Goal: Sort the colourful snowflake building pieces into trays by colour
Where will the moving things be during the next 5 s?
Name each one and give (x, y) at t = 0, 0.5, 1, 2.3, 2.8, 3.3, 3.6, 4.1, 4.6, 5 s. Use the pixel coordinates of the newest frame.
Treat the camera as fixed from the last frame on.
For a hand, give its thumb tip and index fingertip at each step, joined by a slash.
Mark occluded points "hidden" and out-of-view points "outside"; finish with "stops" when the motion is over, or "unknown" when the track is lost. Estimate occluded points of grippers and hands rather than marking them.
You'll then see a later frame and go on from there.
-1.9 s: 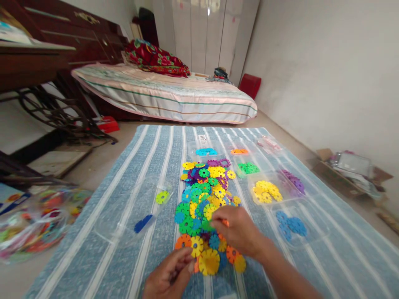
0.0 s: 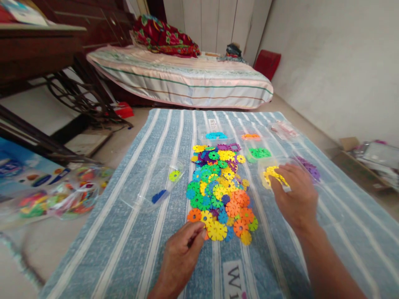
orange snowflake piece: hidden (202, 231) (202, 231) (202, 231) (202, 231) (202, 231) (202, 231) (202, 231) (208, 220) (243, 151)
left hand: (204, 232)/(207, 230) (189, 226)/(189, 218) (201, 231)/(196, 212) unknown
right hand: (268, 180)/(267, 176) (213, 236)/(212, 221) (255, 190)/(255, 191) (234, 142)/(233, 149) (211, 207)/(210, 208) (206, 228)/(203, 219) (215, 214)/(217, 217) (222, 216)/(217, 210) (212, 218)/(211, 222) (247, 148)/(247, 152)

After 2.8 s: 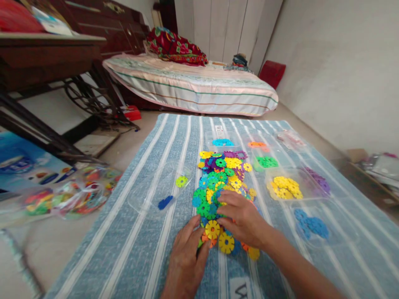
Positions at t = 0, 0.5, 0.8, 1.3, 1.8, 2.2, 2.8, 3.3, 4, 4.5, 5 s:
yellow snowflake piece: (212, 229) (211, 233) (221, 225) hidden hidden hidden hidden hidden hidden hidden hidden
orange snowflake piece: (208, 241) (208, 241) (208, 241) (208, 241) (218, 230) (254, 159) hidden hidden hidden hidden hidden
orange snowflake piece: hidden hidden hidden hidden hidden (247, 237) (247, 237) (248, 236) (256, 200) hidden hidden
left hand: (206, 241)/(206, 229) (205, 241)/(205, 230) (205, 239)/(204, 229) (204, 240)/(204, 233) (204, 241)/(203, 230) (202, 240)/(202, 231) (204, 239)/(204, 231) (208, 241)/(207, 232) (213, 204)/(209, 192) (209, 203)/(203, 193) (211, 206)/(206, 195)
right hand: (219, 216)/(218, 217) (213, 238)/(210, 227) (223, 223)/(225, 227) (230, 226)/(226, 219) (220, 227)/(219, 232) (256, 156)/(256, 161) (254, 196)/(249, 196) (246, 239)/(243, 227) (255, 199)/(253, 204) (267, 146)/(266, 150) (252, 229)/(251, 223)

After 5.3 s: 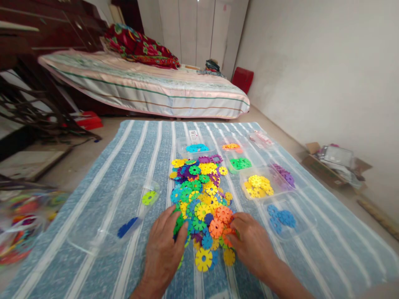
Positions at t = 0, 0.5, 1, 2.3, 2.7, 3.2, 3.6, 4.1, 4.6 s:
orange snowflake piece: (229, 235) (236, 200) hidden hidden hidden hidden hidden hidden hidden
orange snowflake piece: hidden hidden hidden (225, 217) (228, 217) (228, 222) (232, 142) hidden hidden
right hand: (232, 233)/(230, 236) (238, 191)/(238, 197) (229, 172)/(232, 178) (229, 174)/(230, 179) (226, 221)/(225, 218) (231, 213)/(231, 219) (237, 138)/(237, 143) (214, 233)/(217, 223) (228, 230)/(225, 234)

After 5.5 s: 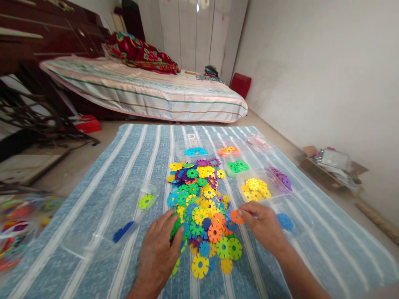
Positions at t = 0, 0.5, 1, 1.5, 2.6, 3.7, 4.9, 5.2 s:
orange snowflake piece: (238, 217) (237, 202) hidden hidden hidden hidden hidden hidden
orange snowflake piece: (219, 221) (219, 221) (219, 221) (219, 221) (228, 227) (227, 151) hidden hidden
orange snowflake piece: hidden hidden hidden hidden (219, 223) (219, 223) (229, 145) hidden
right hand: (239, 211)/(237, 218) (238, 194)/(243, 206) (224, 164)/(228, 169) (234, 228)/(230, 226) (228, 231)/(228, 228) (229, 155)/(231, 158) (235, 148)/(235, 153) (225, 185)/(225, 188)

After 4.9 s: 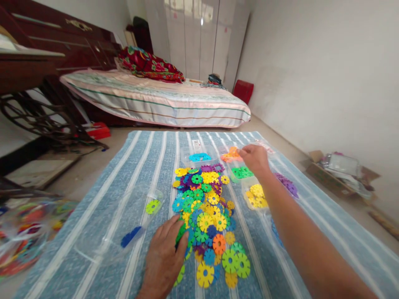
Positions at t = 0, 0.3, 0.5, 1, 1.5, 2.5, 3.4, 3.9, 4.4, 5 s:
orange snowflake piece: (219, 244) (219, 244) (220, 245) (224, 244) (228, 222) hidden hidden hidden hidden hidden
left hand: (185, 234)/(185, 224) (187, 234)/(186, 225) (187, 234)/(187, 224) (187, 234)/(186, 224) (185, 234)/(185, 224) (189, 236)/(188, 227) (189, 241)/(186, 224) (193, 243)/(190, 222) (195, 244)/(190, 222) (186, 238)/(184, 224)
right hand: (240, 154)/(240, 159) (230, 191)/(231, 194) (223, 241)/(224, 229) (225, 254)/(222, 238) (229, 212)/(231, 218) (226, 245)/(219, 234) (210, 244)/(204, 241) (204, 237)/(200, 239) (215, 219)/(214, 225) (220, 228)/(220, 213)

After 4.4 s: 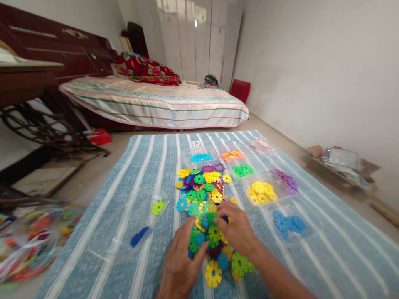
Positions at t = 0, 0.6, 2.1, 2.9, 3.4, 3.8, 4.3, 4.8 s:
left hand: (200, 241)/(195, 220) (191, 236)/(188, 222) (193, 221)/(188, 211) (193, 221)/(191, 213) stops
right hand: (218, 216)/(217, 222) (223, 225)/(223, 211) (216, 213)/(215, 212) (234, 195)/(230, 191) (216, 192)/(213, 197) (246, 188)/(243, 187) (232, 225)/(231, 229) (242, 206)/(237, 210)

